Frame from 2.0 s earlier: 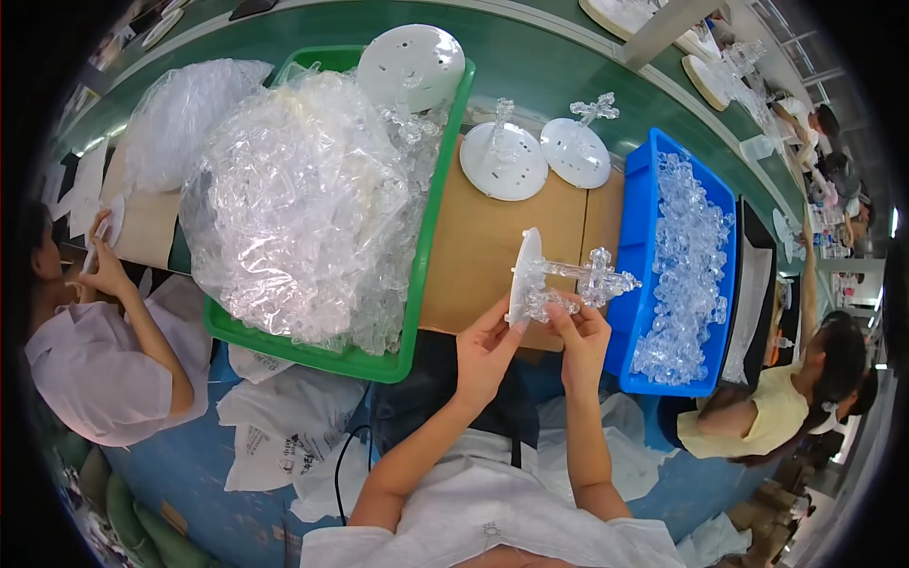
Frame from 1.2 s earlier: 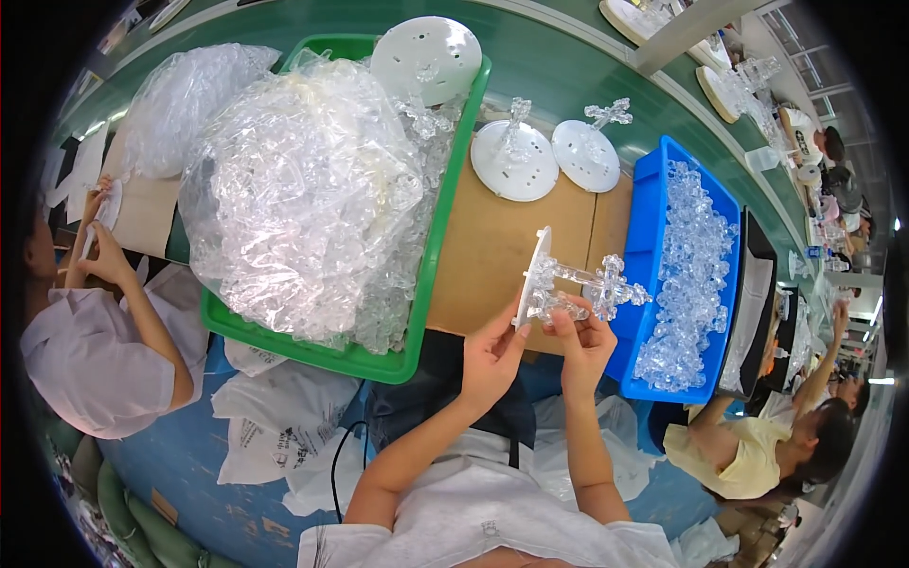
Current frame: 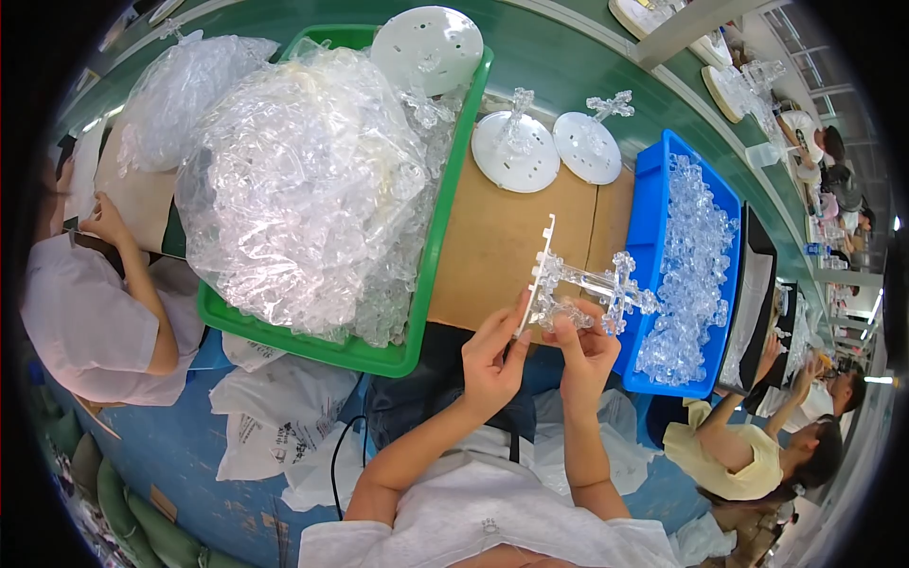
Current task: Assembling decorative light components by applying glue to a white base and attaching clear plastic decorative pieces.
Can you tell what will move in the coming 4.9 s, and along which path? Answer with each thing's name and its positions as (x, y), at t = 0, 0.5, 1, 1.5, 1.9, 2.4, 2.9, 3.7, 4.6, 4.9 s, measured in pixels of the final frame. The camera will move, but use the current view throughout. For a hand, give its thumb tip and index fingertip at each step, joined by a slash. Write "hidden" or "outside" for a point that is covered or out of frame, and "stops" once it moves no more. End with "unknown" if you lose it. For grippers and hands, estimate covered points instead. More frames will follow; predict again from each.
white round base with clear cross: (538, 275) (561, 292) (552, 289) (536, 276) (510, 258) stops
clear plastic figurine: (564, 312) (580, 331) (571, 329) (539, 296) (496, 264) (504, 268) stops
small clear plastic ornament: hidden hidden hidden hidden hidden hidden (665, 340) (520, 286) stops
left hand: (529, 335)/(525, 304) (537, 354)/(532, 310) (539, 352)/(534, 313) (514, 320)/(507, 288) (476, 350)/(472, 307) (470, 337)/(480, 313) (491, 354)/(504, 336) (470, 324)/(485, 300) (479, 329)/(492, 298) (484, 331)/(495, 294)
right hand: (560, 323)/(566, 302) (583, 339)/(590, 318) (559, 342)/(575, 323) (527, 306)/(543, 291) (477, 273)/(495, 258) (635, 354)/(639, 315) (654, 347)/(669, 315) (520, 298)/(519, 286) (517, 290)/(524, 281) (527, 296)/(543, 285)

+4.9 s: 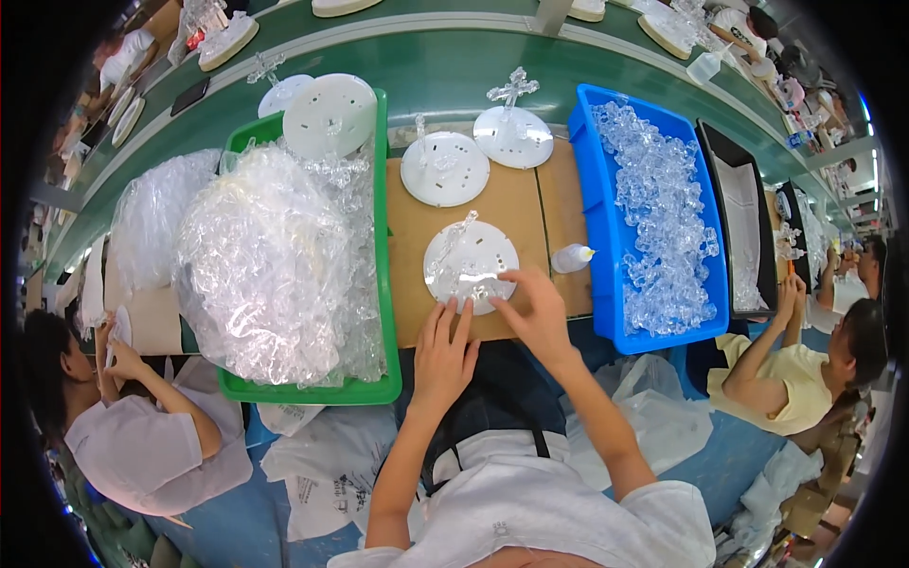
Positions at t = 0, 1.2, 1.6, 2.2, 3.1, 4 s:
white round base with clear cross: (470, 266) (476, 258) (489, 250) (490, 251) stops
small glue bottle with yellow nozzle: (571, 258) (538, 322) (548, 313) (550, 326) stops
clear plastic figurine: (452, 283) (472, 274) (492, 267) (495, 270) (507, 272) (507, 276)
small clear plastic ornament: (483, 288) (498, 273) (517, 261) (520, 258) (522, 244) (521, 245)
left hand: (474, 341)/(470, 304) (495, 330)/(482, 293) (511, 323)/(505, 282) (493, 323)/(497, 287) (511, 327)/(502, 291) (498, 332)/(492, 298)
right hand: (497, 297)/(507, 281) (523, 333)/(537, 313) (531, 327)/(546, 307) (531, 338)/(546, 317) stops

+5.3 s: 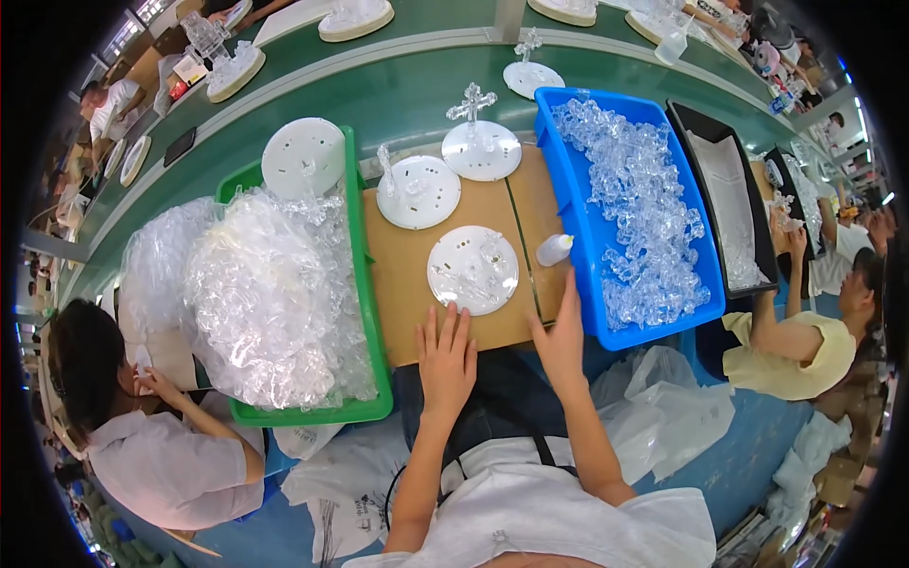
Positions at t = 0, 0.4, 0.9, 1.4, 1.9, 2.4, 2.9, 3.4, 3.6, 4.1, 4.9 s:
white round base with clear cross: (473, 270) (466, 276) (474, 36) (572, 77) stops
white round base with clear cross: (533, 80) (533, 80) (533, 80) (602, 79) (512, 68) (447, 277) (468, 274) stops
clear plastic figurine: hidden hidden hidden hidden hidden hidden hidden (394, 272) (447, 332) (476, 309) (456, 278)
left hand: (472, 342)/(465, 311) (448, 342)/(441, 314) (435, 346)/(428, 321) (436, 362)/(431, 334) (436, 345)/(424, 320) (470, 346)/(458, 315) (470, 342)/(459, 311) (459, 349)/(438, 318) (465, 342)/(436, 307) (485, 329)/(463, 303) (454, 316)/(449, 276)
right hand: (532, 306)/(567, 270) (479, 285)/(491, 270) (471, 33)/(481, 27) (605, 57)/(605, 56) (603, 45)/(597, 37) (397, 247)/(391, 226) (362, 294)/(368, 264) (411, 273)/(413, 252) (455, 329)/(446, 321) (482, 314)/(487, 293) (454, 298)/(462, 267)

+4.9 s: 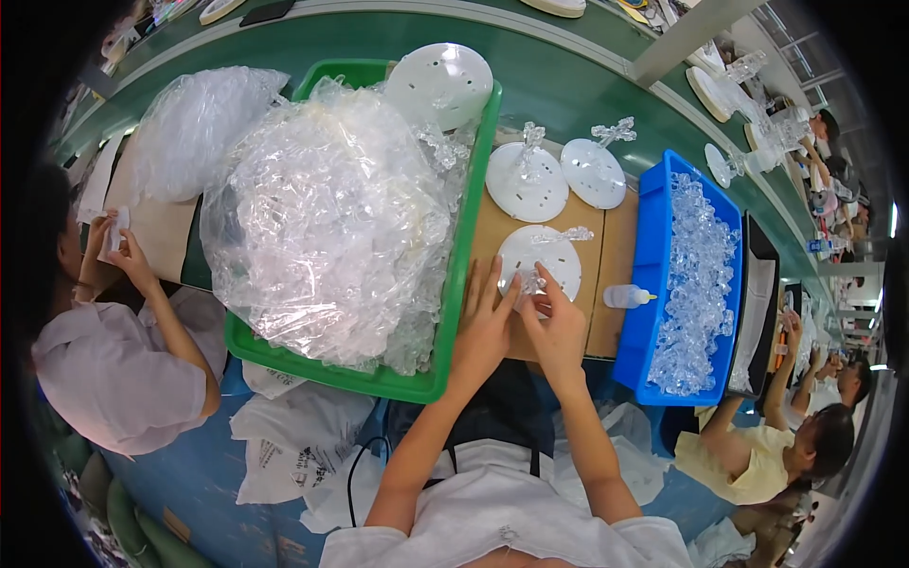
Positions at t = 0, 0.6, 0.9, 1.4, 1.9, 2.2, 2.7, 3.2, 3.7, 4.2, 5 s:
white round base with clear cross: (538, 266) (538, 266) (538, 266) (538, 266) (538, 266) (538, 266) (538, 266) (538, 266) (538, 266) (538, 266) (553, 285)
small glue bottle with yellow nozzle: (626, 297) (626, 297) (626, 297) (626, 297) (626, 297) (626, 297) (626, 297) (626, 297) (626, 297) (613, 337) (574, 368)
clear plastic figurine: (528, 281) (550, 299) (551, 292) (549, 297) (548, 295) (537, 300) (529, 299) (529, 299) (529, 299) (529, 299) (536, 294)
small clear plastic ornament: hidden hidden hidden hidden hidden hidden (667, 311) (559, 315) (549, 317) (545, 309) (554, 303)
left hand: (503, 313)/(519, 275) (537, 351)/(538, 316) (538, 354)/(542, 322) (538, 351)/(544, 322) (538, 346)/(545, 316) (533, 348)/(535, 317) (519, 354)/(522, 319) (521, 355)/(521, 315) (518, 360)/(531, 319) (525, 355)/(533, 314) (520, 343)/(541, 311)
right hand: (519, 299)/(535, 272) (549, 302)/(561, 290) (548, 299)/(562, 291) (548, 301)/(560, 295) (543, 299)/(557, 296) (538, 308)/(553, 288) (656, 322)/(668, 311) (560, 325)/(564, 310) (558, 336)/(573, 316) (585, 338)/(617, 325) (548, 374)/(570, 351)

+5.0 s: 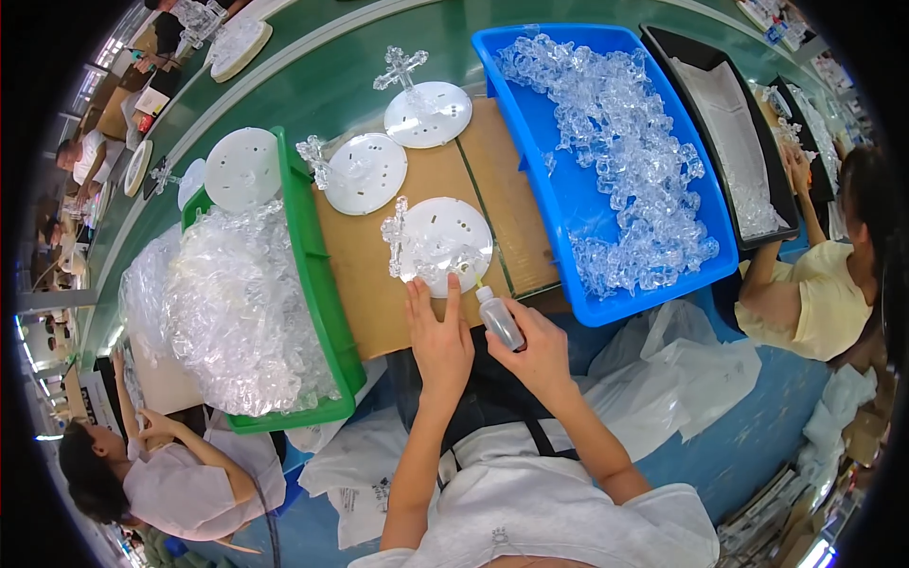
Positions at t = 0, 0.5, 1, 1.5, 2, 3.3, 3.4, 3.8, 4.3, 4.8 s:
small glue bottle with yellow nozzle: (500, 319) (513, 299) (513, 315) (501, 316) (498, 320) (499, 330) (504, 331) (514, 329) (504, 332) (513, 328)
clear plastic figurine: (430, 266) (445, 256) (446, 255) (451, 257) (455, 260) (468, 266) stops
small clear plastic ornament: (466, 260) (480, 243) (479, 242) (480, 237) (482, 232) (476, 229) stops
left hand: (456, 315)/(451, 276) (475, 310)/(471, 264) (470, 309)/(472, 263) (444, 314)/(447, 277) (423, 310)/(435, 277) (456, 331)/(462, 291) stops
right hand: (494, 333)/(505, 299) (504, 316)/(517, 281) (505, 333)/(515, 297) (496, 332)/(504, 292) (496, 337)/(502, 298) (497, 346)/(504, 307) (504, 344)/(508, 307) (513, 344)/(518, 307) (504, 345)/(510, 310) (511, 340)/(518, 310)

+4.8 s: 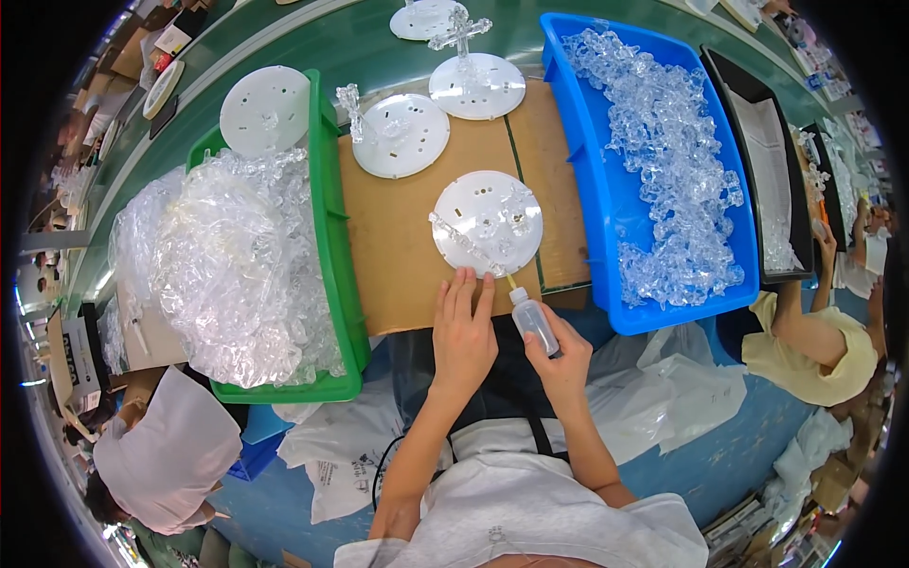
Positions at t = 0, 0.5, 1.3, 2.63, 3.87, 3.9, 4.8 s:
white round base with clear cross: (487, 223) (487, 223) (459, 142) outside stops
white round base with clear cross: (426, 18) (426, 18) (426, 18) (436, 181) (395, 247) stops
small glue bottle with yellow nozzle: (534, 322) (558, 200) stops
clear plastic figurine: hidden hidden hidden hidden (345, 302) (368, 314) (508, 263)
right hand: (528, 333)/(539, 304) (543, 215)/(583, 189) (463, 122)/(475, 100) (489, 113)/(457, 114) (386, 287)/(366, 268) (408, 303)/(386, 286) (520, 258)/(506, 244)

